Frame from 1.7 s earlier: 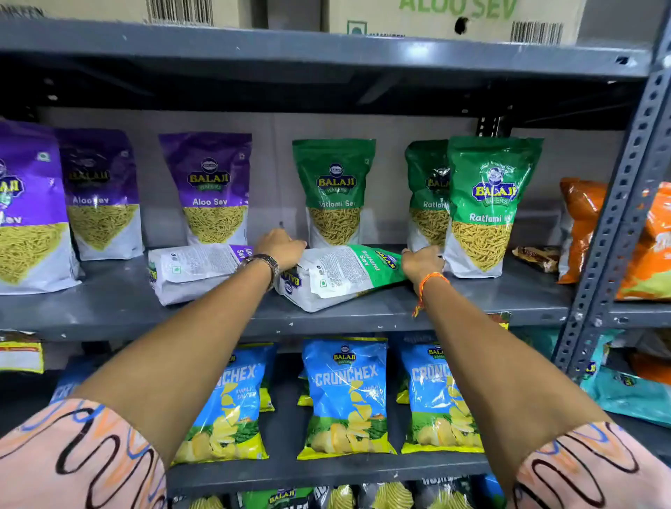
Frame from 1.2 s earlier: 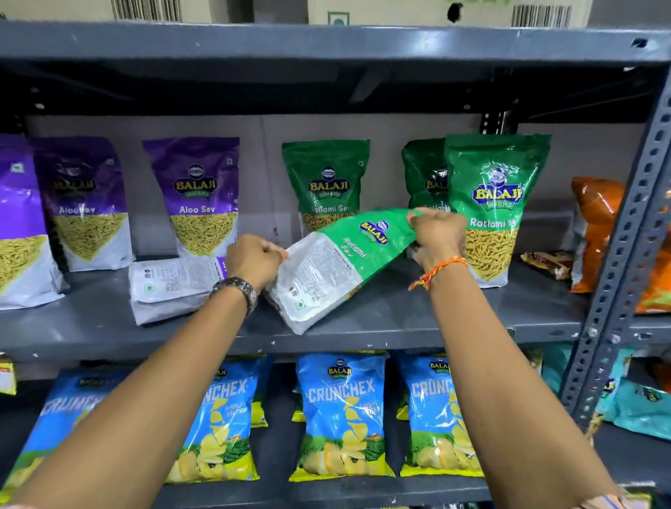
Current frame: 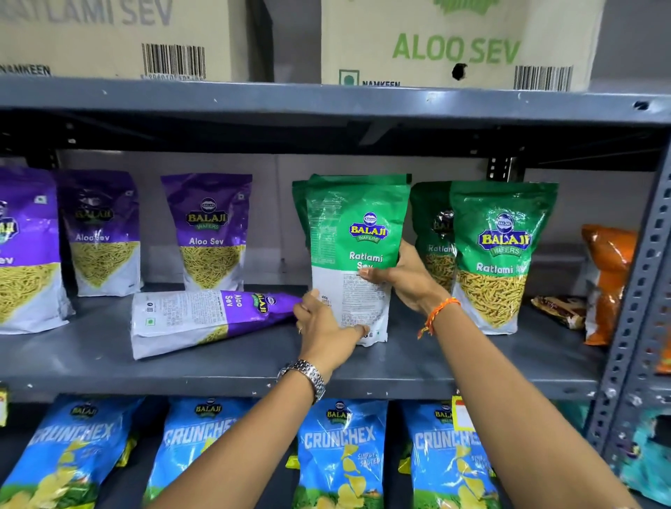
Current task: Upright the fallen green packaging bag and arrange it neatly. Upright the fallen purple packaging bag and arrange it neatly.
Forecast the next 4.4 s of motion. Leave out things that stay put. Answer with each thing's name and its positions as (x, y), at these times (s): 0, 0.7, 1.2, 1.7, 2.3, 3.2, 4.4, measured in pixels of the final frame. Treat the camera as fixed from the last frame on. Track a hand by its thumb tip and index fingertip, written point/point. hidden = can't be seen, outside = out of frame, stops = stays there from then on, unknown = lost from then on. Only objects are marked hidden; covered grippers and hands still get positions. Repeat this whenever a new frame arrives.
purple Balaji Aloo Sev bag: (208, 318) (208, 318) (208, 318) (221, 315) (213, 314) (191, 253) (180, 248)
left hand: (367, 329)/(321, 297) (336, 260)/(335, 278) (337, 307)/(321, 278) (265, 269)/(247, 272) (168, 300)/(160, 304) (150, 281)/(131, 274) (173, 309)/(159, 281)
right hand: (362, 283)/(366, 248) (385, 302)/(396, 278) (366, 315)/(380, 289) (280, 317)/(303, 304) (235, 284)/(236, 274) (238, 232)/(235, 238) (196, 279)/(215, 267)

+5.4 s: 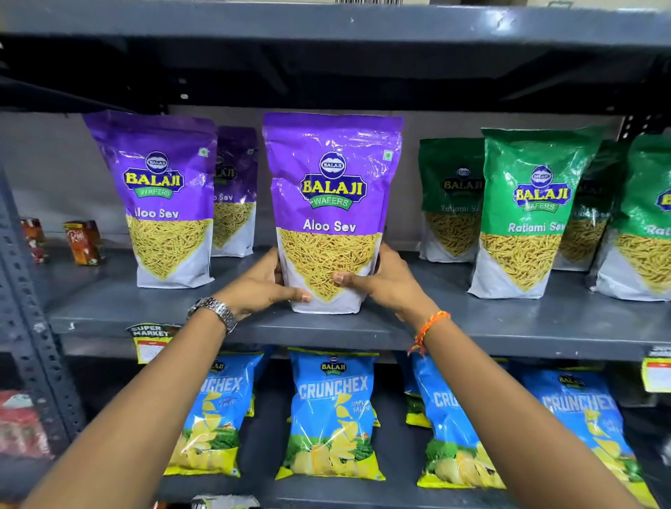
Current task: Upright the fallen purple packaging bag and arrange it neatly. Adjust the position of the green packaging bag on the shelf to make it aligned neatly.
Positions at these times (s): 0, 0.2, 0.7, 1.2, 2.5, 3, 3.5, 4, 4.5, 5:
green Balaji Ratlami Sev bag: (529, 213) (529, 213) (529, 213) (529, 213) (529, 213) (529, 213) (529, 213) (517, 219) (537, 224) (541, 225)
purple Balaji Aloo Sev bag: (330, 213) (331, 214) (329, 213) (329, 213) (329, 213) (332, 216) (322, 226) stops
purple Balaji Aloo Sev bag: (164, 200) (164, 200) (164, 200) (167, 202) (142, 212) (142, 212) (142, 212) hidden hidden hidden
left hand: (304, 302)/(304, 257) (304, 305)/(303, 255) (171, 224)/(160, 216) (138, 218)/(155, 225) (217, 265)/(205, 243) (314, 292)/(294, 263) (405, 264)/(378, 230) (526, 287)/(488, 250) (527, 303)/(519, 256) (518, 306)/(510, 259)
right hand: (328, 275)/(340, 246) (329, 279)/(342, 247) (347, 200)/(391, 179) (172, 257)/(208, 249) (346, 231)/(385, 216) (333, 287)/(349, 256) (532, 237)/(566, 219) (533, 273)/(533, 245) (550, 292)/(555, 267) (557, 294)/(565, 265)

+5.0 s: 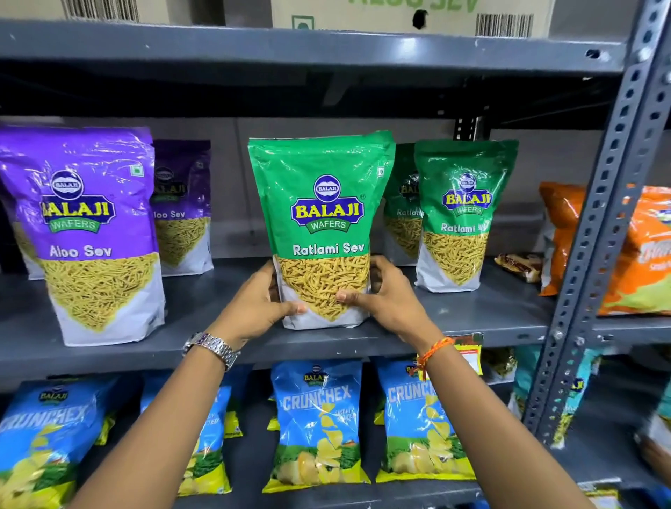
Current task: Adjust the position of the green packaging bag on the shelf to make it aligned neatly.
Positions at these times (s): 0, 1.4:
green Balaji Ratlami Sev bag: (459, 216) (503, 228)
left hand: (303, 311)/(299, 266) (488, 296)/(444, 258)
right hand: (336, 297)/(355, 267) (500, 263)/(503, 258)

